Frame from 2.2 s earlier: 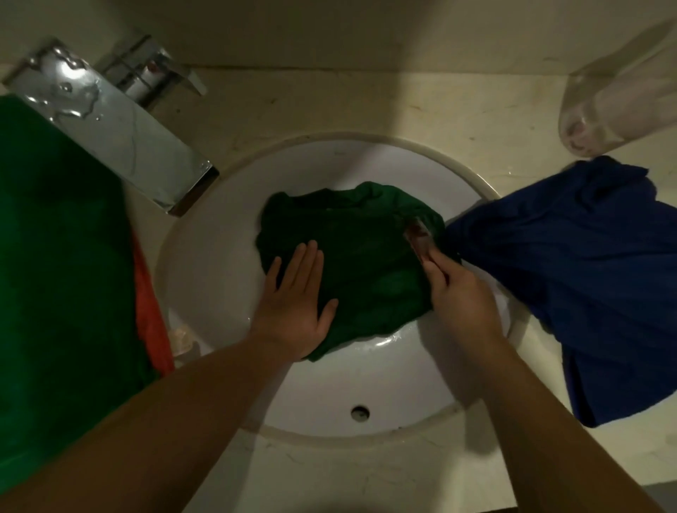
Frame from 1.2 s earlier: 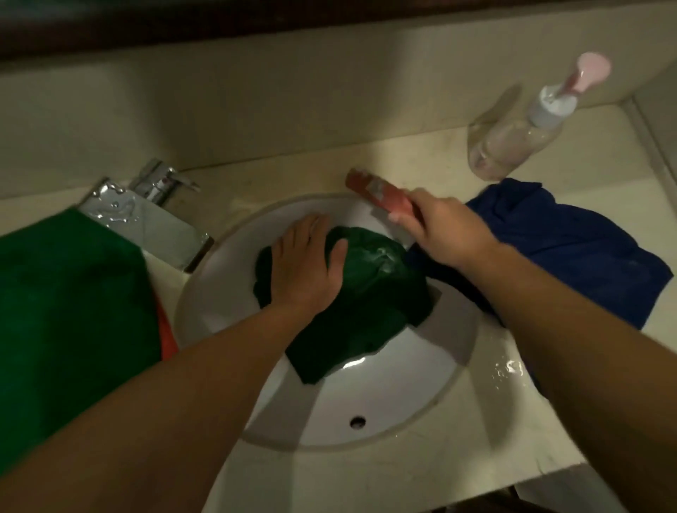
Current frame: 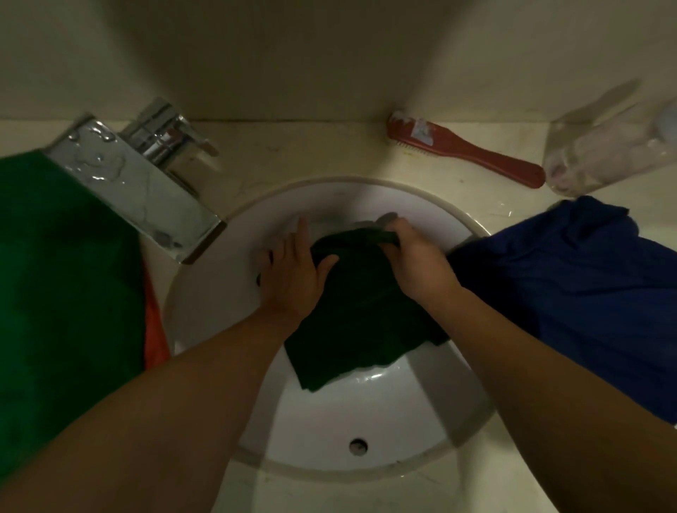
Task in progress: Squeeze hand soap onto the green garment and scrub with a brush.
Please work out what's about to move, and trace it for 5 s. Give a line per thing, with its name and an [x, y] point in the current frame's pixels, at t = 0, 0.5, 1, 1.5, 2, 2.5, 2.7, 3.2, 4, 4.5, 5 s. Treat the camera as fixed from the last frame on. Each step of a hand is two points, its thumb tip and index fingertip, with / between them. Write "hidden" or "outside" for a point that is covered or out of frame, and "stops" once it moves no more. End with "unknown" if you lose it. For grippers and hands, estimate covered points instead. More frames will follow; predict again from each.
dark green garment: [358, 307] [391, 256] [358, 318] [371, 346] [365, 326] [374, 335] [351, 322] [343, 315] [337, 312] [331, 314] [324, 315]
red scrubbing brush: [463, 150] [463, 150] [463, 150] [463, 150] [437, 147] [419, 228] [390, 289] [356, 293] [392, 278] [331, 282] [344, 297]
left hand: [332, 253]/[300, 227] [374, 168]/[306, 71] [351, 370]/[324, 325] [384, 280]/[360, 240] [385, 218]/[367, 182] [376, 250]/[359, 213] [336, 296]/[321, 257] [326, 305]/[311, 266] [303, 304]/[292, 266] [303, 303]/[291, 267] [296, 325]/[291, 281]
right hand: [386, 242]/[386, 229] [517, 152]/[502, 137] [422, 374]/[409, 341] [449, 249]/[445, 231] [438, 166]/[450, 149] [427, 245]/[436, 240] [394, 303]/[400, 278] [352, 306]/[349, 270] [369, 293]/[372, 259] [332, 298]/[332, 262] [340, 306]/[342, 269]

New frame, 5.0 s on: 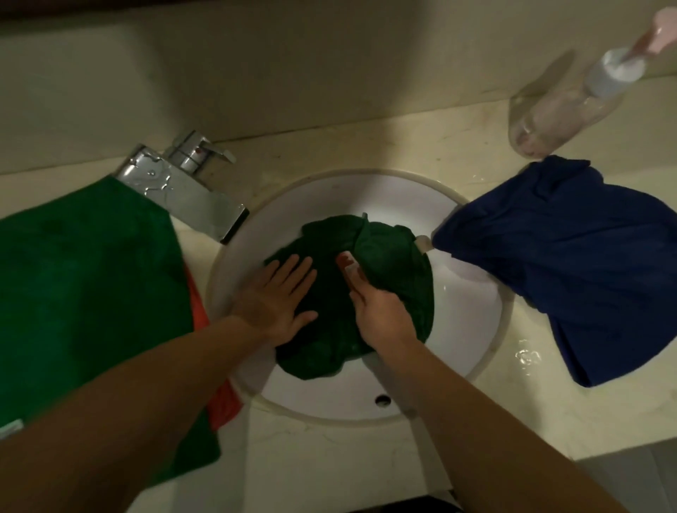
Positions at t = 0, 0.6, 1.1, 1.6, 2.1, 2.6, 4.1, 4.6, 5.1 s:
dark green garment: [338, 294] [350, 291] [348, 291] [345, 294] [354, 291] [353, 290] [355, 285] [352, 283] [355, 274]
red scrubbing brush: [353, 275] [419, 240] [367, 256] [348, 277] [395, 259] [405, 243] [386, 322] [367, 315] [346, 281]
left hand: [316, 304]/[306, 270] [318, 299]/[306, 265] [319, 297]/[307, 264] [319, 296]/[307, 262] [320, 297]/[309, 262] [321, 296]/[309, 261] [348, 328]/[330, 289] [330, 306]/[317, 276] [325, 304]/[312, 275]
right hand: [351, 282]/[348, 250] [407, 262]/[412, 231] [365, 271]/[359, 250] [373, 281]/[367, 262] [400, 272]/[398, 252] [403, 258]/[403, 232] [394, 336]/[389, 324] [373, 320]/[365, 306] [351, 295]/[340, 264]

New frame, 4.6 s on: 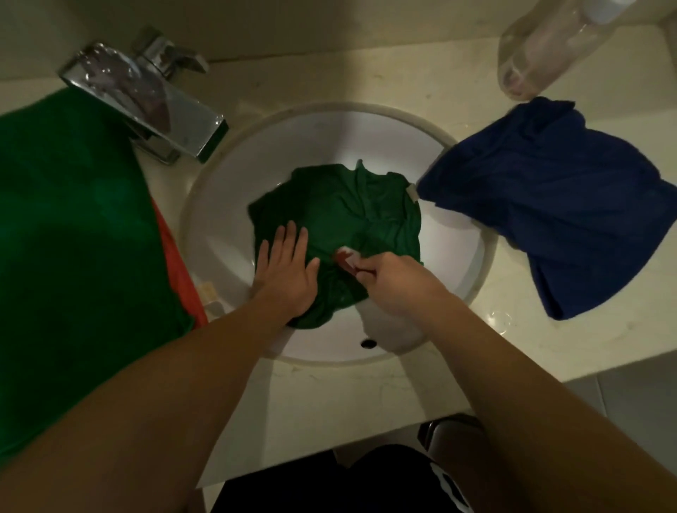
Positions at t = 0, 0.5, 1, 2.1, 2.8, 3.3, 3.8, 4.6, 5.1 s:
dark green garment: [336, 233] [339, 222] [336, 236] [338, 234] [346, 238] [342, 232] [348, 240] [342, 242] [344, 237]
red scrubbing brush: [352, 262] [332, 227] [333, 220] [354, 198] [399, 199] [381, 283] [372, 299] [410, 262] [367, 268]
left hand: [313, 256]/[299, 226] [309, 255]/[294, 227] [309, 256]/[294, 226] [316, 254]/[298, 223] [318, 253]/[300, 224] [345, 289]/[347, 272] [321, 260]/[313, 238] [313, 265]/[304, 236] [314, 265]/[304, 235]
right hand: [360, 266]/[350, 254] [336, 241]/[324, 209] [351, 219]/[352, 210] [349, 209]/[340, 196] [400, 214]/[397, 196] [394, 298]/[385, 288] [377, 298]/[370, 289] [402, 282]/[401, 272] [370, 291]/[367, 282]

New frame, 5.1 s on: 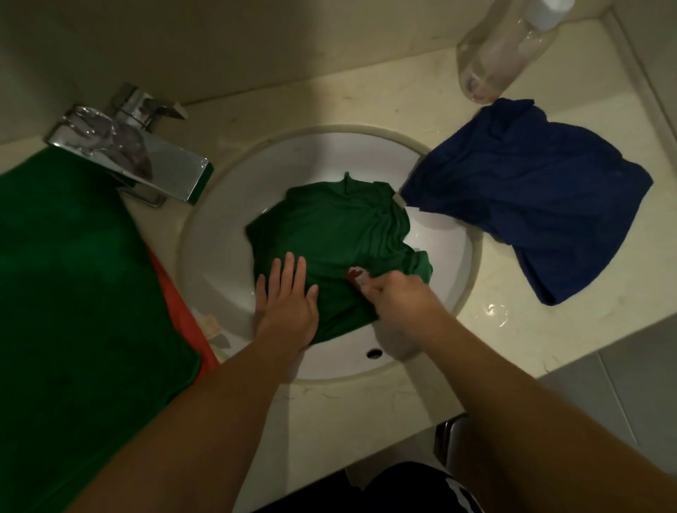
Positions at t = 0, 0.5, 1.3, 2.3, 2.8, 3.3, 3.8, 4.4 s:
dark green garment: [336, 252] [333, 252] [332, 249] [329, 249] [335, 236] [335, 248] stops
red scrubbing brush: [362, 279] [361, 280] [365, 272] [359, 219] [306, 235] [371, 213] [358, 217] [325, 220]
right hand: [368, 301]/[364, 292] [379, 288]/[379, 285] [385, 284]/[379, 280] [348, 230]/[348, 218] [315, 238]/[312, 236] [373, 221]/[373, 216] [366, 227]/[365, 209] [333, 232]/[337, 221]

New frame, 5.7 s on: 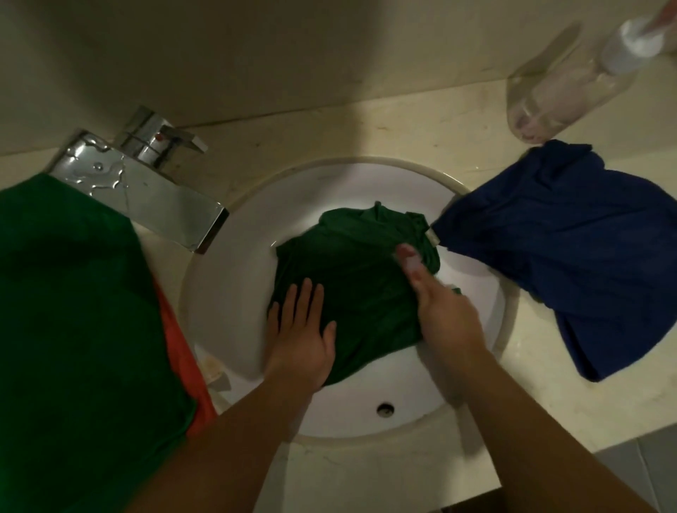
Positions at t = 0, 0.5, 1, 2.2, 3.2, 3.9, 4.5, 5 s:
dark green garment: [358, 288] [361, 290] [386, 294] [371, 289] outside [640, 293] [527, 238] [527, 238]
red scrubbing brush: [414, 270] [398, 280] [404, 121] stops
left hand: [328, 320]/[314, 287] [332, 321]/[316, 291] [375, 246]/[363, 197] [375, 341]/[365, 304] outside [664, 193]/[636, 149] [241, 319]/[227, 280] outside
right hand: [405, 267]/[406, 263] [402, 293]/[412, 265] [412, 137]/[414, 122] [414, 326]/[425, 325] outside outside/[671, 184] [298, 290]/[296, 266] [6, 310]/[16, 278]

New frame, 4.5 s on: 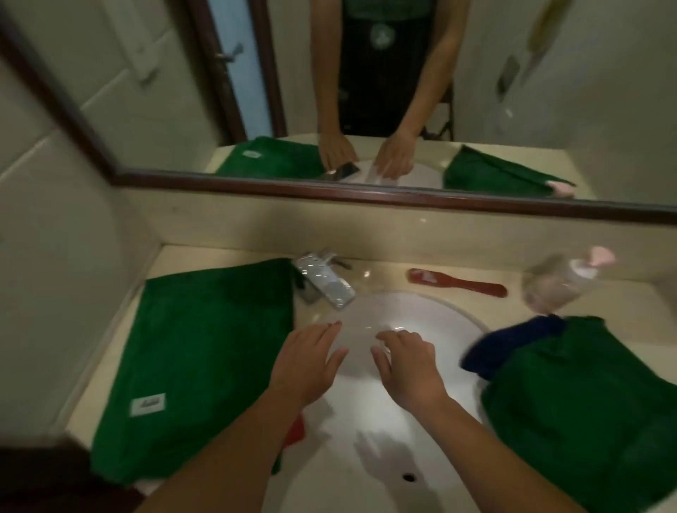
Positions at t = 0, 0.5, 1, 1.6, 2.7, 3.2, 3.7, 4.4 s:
green towel with white label: [196, 354] [196, 354] [203, 325] [172, 352] [629, 386] [645, 343] [632, 329] [622, 328]
left hand: [344, 349]/[336, 333] [211, 317]/[200, 295] [214, 271]/[205, 252] [208, 284]/[207, 259] [561, 285]/[542, 257] [569, 257]/[550, 232] [570, 246]/[568, 248] [569, 248]/[559, 236]
right hand: [375, 345]/[375, 335] [236, 315]/[240, 303] [239, 274]/[247, 264] [240, 281]/[249, 283] [603, 303]/[606, 297] [606, 265]/[597, 245] [603, 251]/[597, 260] [597, 251]/[596, 262]

